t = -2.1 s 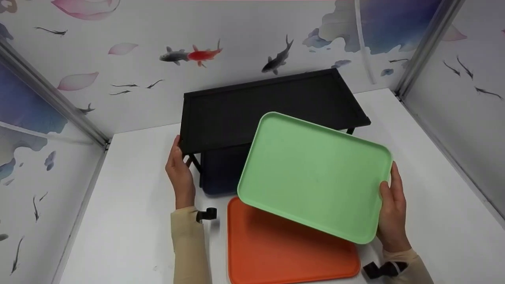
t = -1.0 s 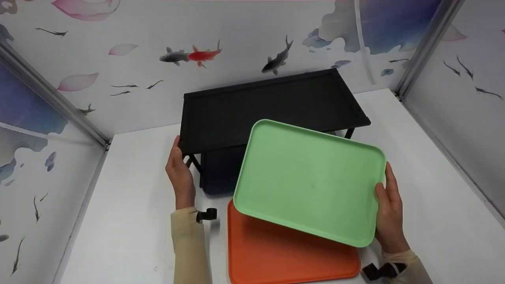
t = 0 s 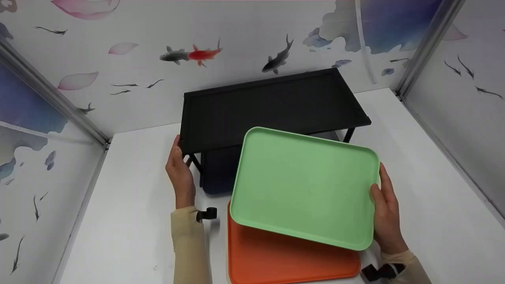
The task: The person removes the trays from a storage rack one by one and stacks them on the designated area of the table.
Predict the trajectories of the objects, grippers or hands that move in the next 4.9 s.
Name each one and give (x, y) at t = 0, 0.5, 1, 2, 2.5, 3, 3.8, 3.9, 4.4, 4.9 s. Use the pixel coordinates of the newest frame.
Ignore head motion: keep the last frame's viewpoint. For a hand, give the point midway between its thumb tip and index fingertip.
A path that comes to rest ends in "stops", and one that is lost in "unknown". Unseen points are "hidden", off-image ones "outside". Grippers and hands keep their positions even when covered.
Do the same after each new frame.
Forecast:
light green tray: (305, 188) (301, 192) (297, 202) (296, 208) (295, 210) (295, 212) (295, 216) (295, 216) (293, 219) (294, 222)
right hand: (380, 173) (374, 174) (365, 176) (359, 179) (357, 181) (357, 182) (353, 184) (353, 184) (349, 186) (347, 187)

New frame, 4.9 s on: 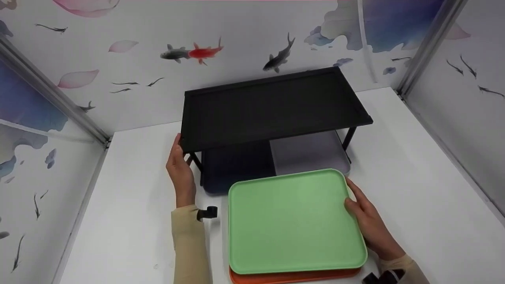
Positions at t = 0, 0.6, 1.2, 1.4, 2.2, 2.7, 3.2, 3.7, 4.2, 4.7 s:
right hand: (348, 186) (346, 189) (346, 193) (347, 195) (348, 199) (346, 201) (354, 193) (362, 171) (348, 166) (337, 152)

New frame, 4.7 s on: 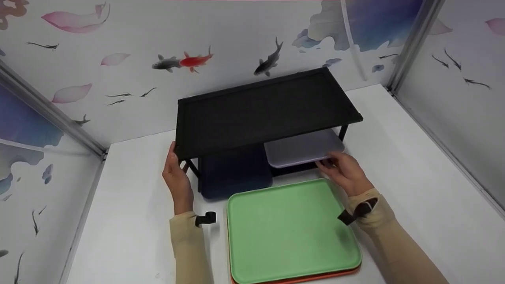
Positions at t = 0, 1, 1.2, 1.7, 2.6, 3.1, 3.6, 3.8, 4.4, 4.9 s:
lavender tray: (302, 146) (305, 148) (307, 150) (315, 155) (322, 163) (320, 170) (320, 174) (318, 175) (317, 178) (314, 182)
right hand: (331, 151) (343, 146) (349, 147) (364, 152) (378, 163) (379, 165) (381, 168) stops

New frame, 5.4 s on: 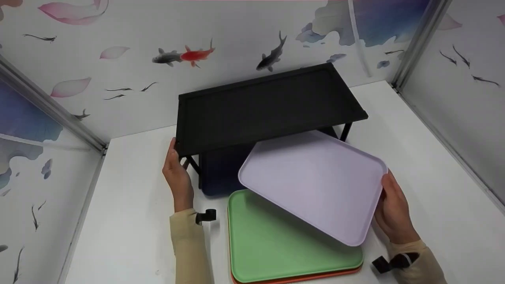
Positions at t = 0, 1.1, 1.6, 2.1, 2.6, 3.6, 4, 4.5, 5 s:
lavender tray: (316, 182) (313, 191) (311, 195) (311, 199) (310, 205) (309, 211) (309, 214) (309, 218) (309, 220)
right hand: (381, 169) (378, 169) (377, 170) (375, 171) (374, 171) (370, 173) (368, 173) (363, 175) (359, 176)

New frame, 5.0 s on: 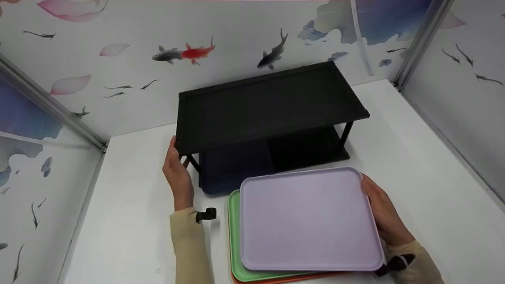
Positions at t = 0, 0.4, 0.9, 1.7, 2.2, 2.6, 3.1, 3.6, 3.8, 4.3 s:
lavender tray: (309, 219) (307, 223) (300, 226) (294, 227) stops
dark blue tray: (234, 162) (234, 162) (234, 162) (234, 162) (234, 162) (234, 162) (234, 162) (239, 160) (238, 155) (241, 153)
right hand: (361, 175) (356, 177) (350, 183) (345, 192) (348, 189) (327, 164) (284, 165) (272, 168) (270, 164) (275, 151)

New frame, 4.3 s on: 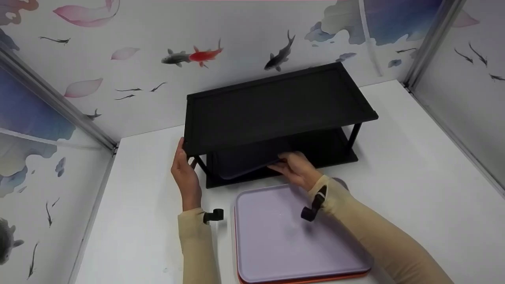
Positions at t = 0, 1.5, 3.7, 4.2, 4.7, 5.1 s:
dark blue tray: (248, 155) (305, 160) hidden hidden (321, 192) (320, 195)
right hand: (281, 153) (361, 153) unknown

